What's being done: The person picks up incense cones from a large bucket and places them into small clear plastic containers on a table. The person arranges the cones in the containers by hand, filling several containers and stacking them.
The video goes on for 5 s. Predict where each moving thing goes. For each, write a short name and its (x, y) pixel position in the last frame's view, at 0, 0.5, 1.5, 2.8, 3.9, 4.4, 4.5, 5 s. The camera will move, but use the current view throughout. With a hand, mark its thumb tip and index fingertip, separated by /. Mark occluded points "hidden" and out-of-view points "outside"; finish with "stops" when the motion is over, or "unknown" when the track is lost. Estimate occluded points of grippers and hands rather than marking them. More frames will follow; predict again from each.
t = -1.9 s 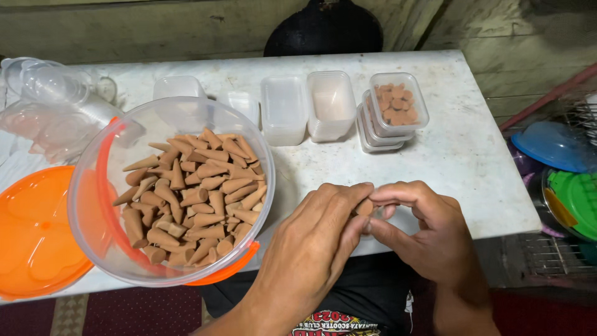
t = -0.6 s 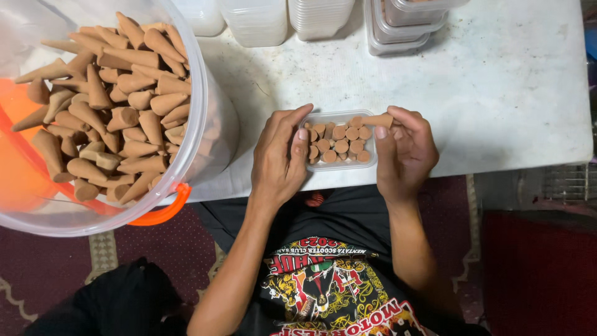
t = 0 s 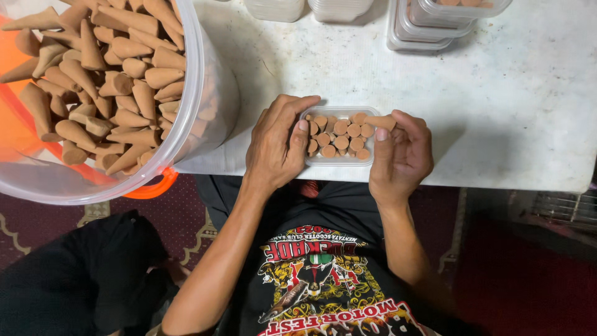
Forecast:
small clear plastic container of incense cones: (340, 136) (341, 136) (350, 137) (327, 125) (454, 179) (411, 166) (401, 160) (386, 151)
brown incense cone: (380, 122) (379, 122) (394, 142) (325, 126) hidden hidden hidden hidden
left hand: (300, 118)/(318, 97) (302, 119)/(318, 97) (354, 167)/(359, 146) (330, 158)/(317, 128) (441, 196)/(452, 138) (400, 158)/(398, 139) (390, 153)/(387, 134) (404, 131)/(400, 102)
right hand: (390, 132)/(400, 115) (389, 133)/(398, 114) (400, 150)/(408, 135) (339, 127)/(330, 126) (472, 211)/(485, 194) (437, 177)/(459, 160) (429, 168)/(450, 150) (417, 163)/(442, 140)

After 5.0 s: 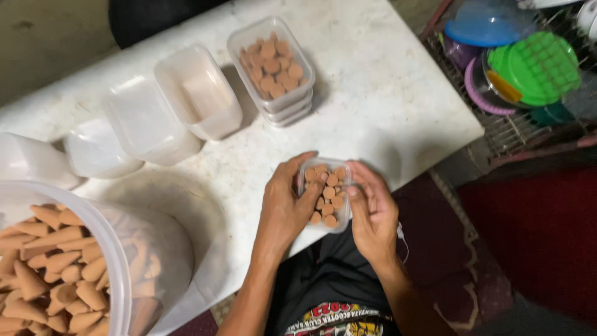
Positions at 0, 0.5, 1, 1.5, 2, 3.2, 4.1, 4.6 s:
small clear plastic container of incense cones: (326, 194) (313, 194) (311, 197) (295, 199) (292, 201) (297, 200) (286, 199) (287, 200)
left hand: (324, 173)/(311, 155) (304, 180)/(304, 175) (282, 181)/(285, 166) (271, 201)/(264, 181) (272, 198)/(266, 185) (302, 229)/(293, 195) (282, 227)/(271, 192) (289, 230)/(279, 193)
right hand: (354, 188)/(357, 161) (330, 186)/(329, 158) (334, 198)/(331, 173) (320, 199)/(318, 173) (314, 197)/(312, 169) (318, 202)/(309, 192) (310, 196)/(302, 183) (303, 193)/(296, 181)

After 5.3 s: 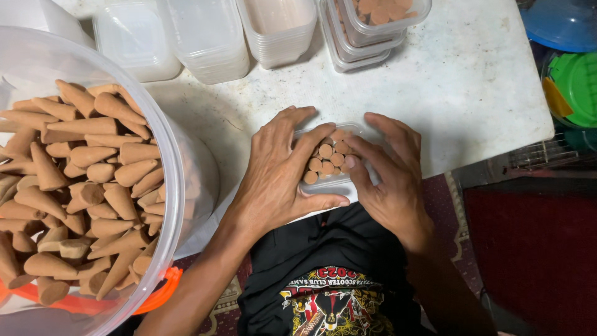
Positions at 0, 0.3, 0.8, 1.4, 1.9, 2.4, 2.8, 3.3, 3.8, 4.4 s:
small clear plastic container of incense cones: (331, 159) (326, 157) (327, 156) (326, 171) stops
left hand: (349, 201)/(334, 129) (342, 199)/(327, 147) (337, 202)/(322, 138) (337, 197)/(331, 128) outside outside unknown
right hand: (353, 152)/(347, 137) (343, 153)/(340, 135) (357, 151)/(353, 136) (357, 164)/(348, 138) (43, 210)/(28, 209) (69, 202)/(88, 196) (27, 222)/(16, 204) (74, 255)/(106, 239) outside outside/(25, 227)

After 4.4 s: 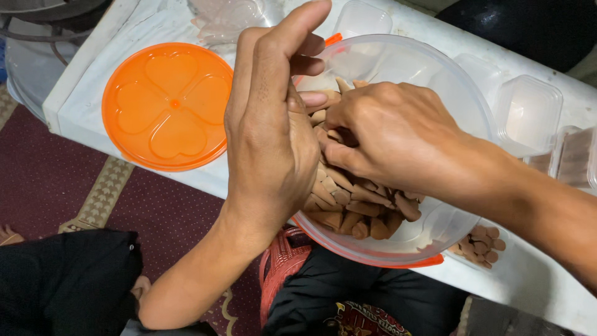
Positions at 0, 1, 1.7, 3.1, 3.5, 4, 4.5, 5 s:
small clear plastic container of incense cones: (479, 245) hidden (482, 232) (473, 236) stops
brown incense cone: hidden outside (523, 260) (493, 227) (492, 229) hidden hidden hidden
left hand: (280, 99)/(317, 9) outside (489, 254)/(497, 215) (476, 252)/(490, 211) (474, 250)/(491, 212) (481, 249)/(496, 219) (482, 251)/(502, 235) (485, 252)/(500, 222)
right hand: (325, 141)/(350, 144) outside (526, 270)/(529, 258) (496, 230)/(495, 229) (496, 234)/(498, 229) (530, 243)/(526, 235) (505, 240)/(507, 232) (528, 241)/(525, 232)

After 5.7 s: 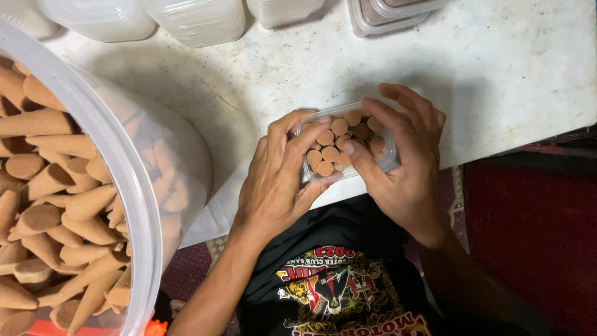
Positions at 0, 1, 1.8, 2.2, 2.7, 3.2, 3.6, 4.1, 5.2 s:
small clear plastic container of incense cones: (346, 143) (347, 144) (359, 144) (361, 147) (357, 152) stops
left hand: (341, 175)/(325, 122) (351, 190)/(325, 134) (336, 125)/(342, 107) (332, 126)/(333, 105) (321, 203)/(304, 158) unknown
right hand: (347, 141)/(364, 104) (388, 153)/(402, 113) (370, 146)/(365, 127) (372, 151)/(377, 125) (369, 177)/(358, 171) outside (20, 241)/(50, 229) (12, 268)/(17, 240) (20, 242)/(60, 265)

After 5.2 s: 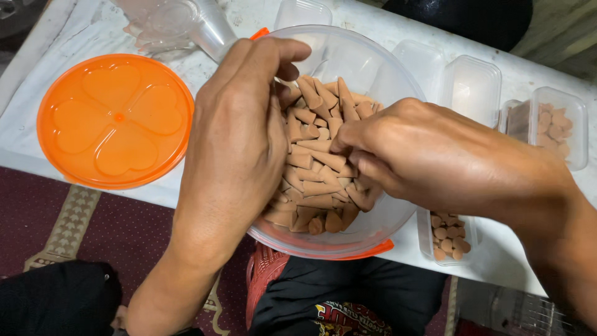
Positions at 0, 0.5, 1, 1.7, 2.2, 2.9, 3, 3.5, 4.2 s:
brown incense cone: hidden hidden (334, 147) (514, 249) (481, 235) (452, 222) (450, 224) hidden hidden
left hand: (258, 106)/(303, 56) (253, 84)/(298, 39) (284, 88)/(316, 59) (500, 237)/(510, 231) (452, 205)/(455, 200) (447, 214)/(452, 203) (446, 216)/(453, 202) (441, 218)/(452, 202) (453, 229)/(452, 205)
right hand: (363, 161)/(373, 180) (311, 135)/(303, 133) (355, 151)/(335, 139) (540, 243)/(504, 237) (496, 238)/(492, 230) (450, 225)/(456, 225) (450, 226)/(451, 223) (449, 233)/(449, 225) (480, 248)/(489, 232)

